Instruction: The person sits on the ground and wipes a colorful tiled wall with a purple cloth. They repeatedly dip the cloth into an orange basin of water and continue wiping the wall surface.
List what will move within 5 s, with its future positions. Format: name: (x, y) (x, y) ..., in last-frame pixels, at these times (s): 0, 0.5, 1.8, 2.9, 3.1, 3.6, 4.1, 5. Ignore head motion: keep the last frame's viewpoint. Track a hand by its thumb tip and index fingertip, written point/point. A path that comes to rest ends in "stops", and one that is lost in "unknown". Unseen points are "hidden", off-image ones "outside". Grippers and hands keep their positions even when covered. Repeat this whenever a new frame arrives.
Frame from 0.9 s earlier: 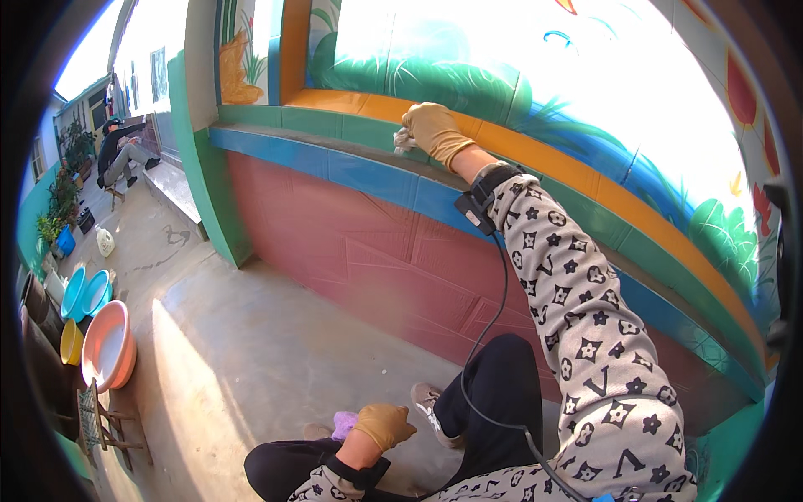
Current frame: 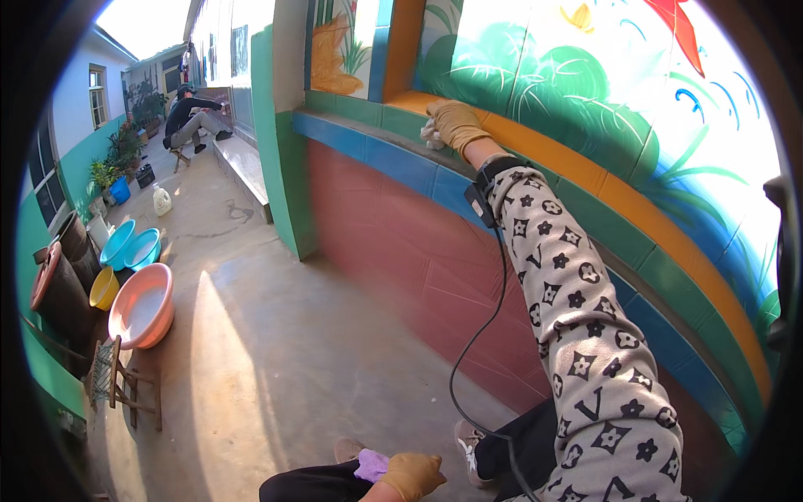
white rag: (430, 133) (400, 112) (418, 146) (587, 246) (608, 262) (650, 207) (627, 272) (513, 198)
purple cloth: (371, 466) (366, 469) (383, 455) (384, 454) (385, 452) (383, 452) (387, 455) hidden
right hand: (432, 115)/(437, 122) (397, 97)/(398, 106) (424, 150)/(418, 150) (589, 237)/(580, 230) (609, 255)/(600, 248) (683, 198)/(682, 183) (637, 288)/(635, 272) (521, 206)/(523, 204)

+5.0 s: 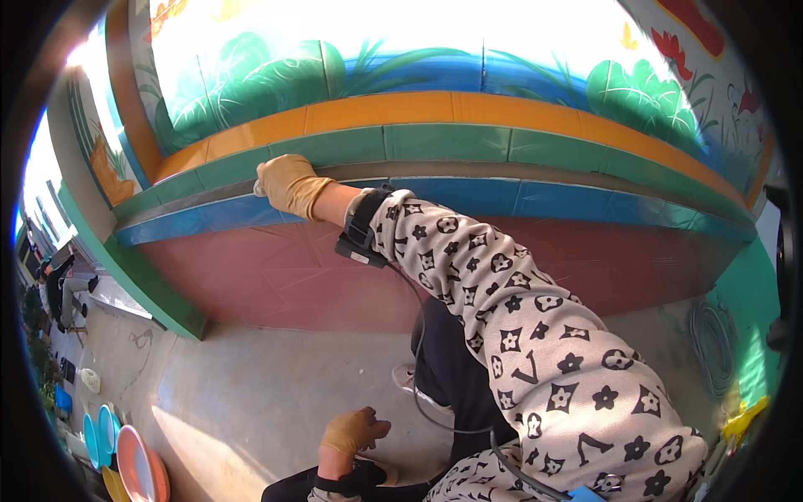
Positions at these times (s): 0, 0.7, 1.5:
white rag: (260, 187) (541, 168) (481, 163)
right hand: (268, 189)/(271, 185) (550, 166)/(545, 165) (495, 184)/(485, 161)

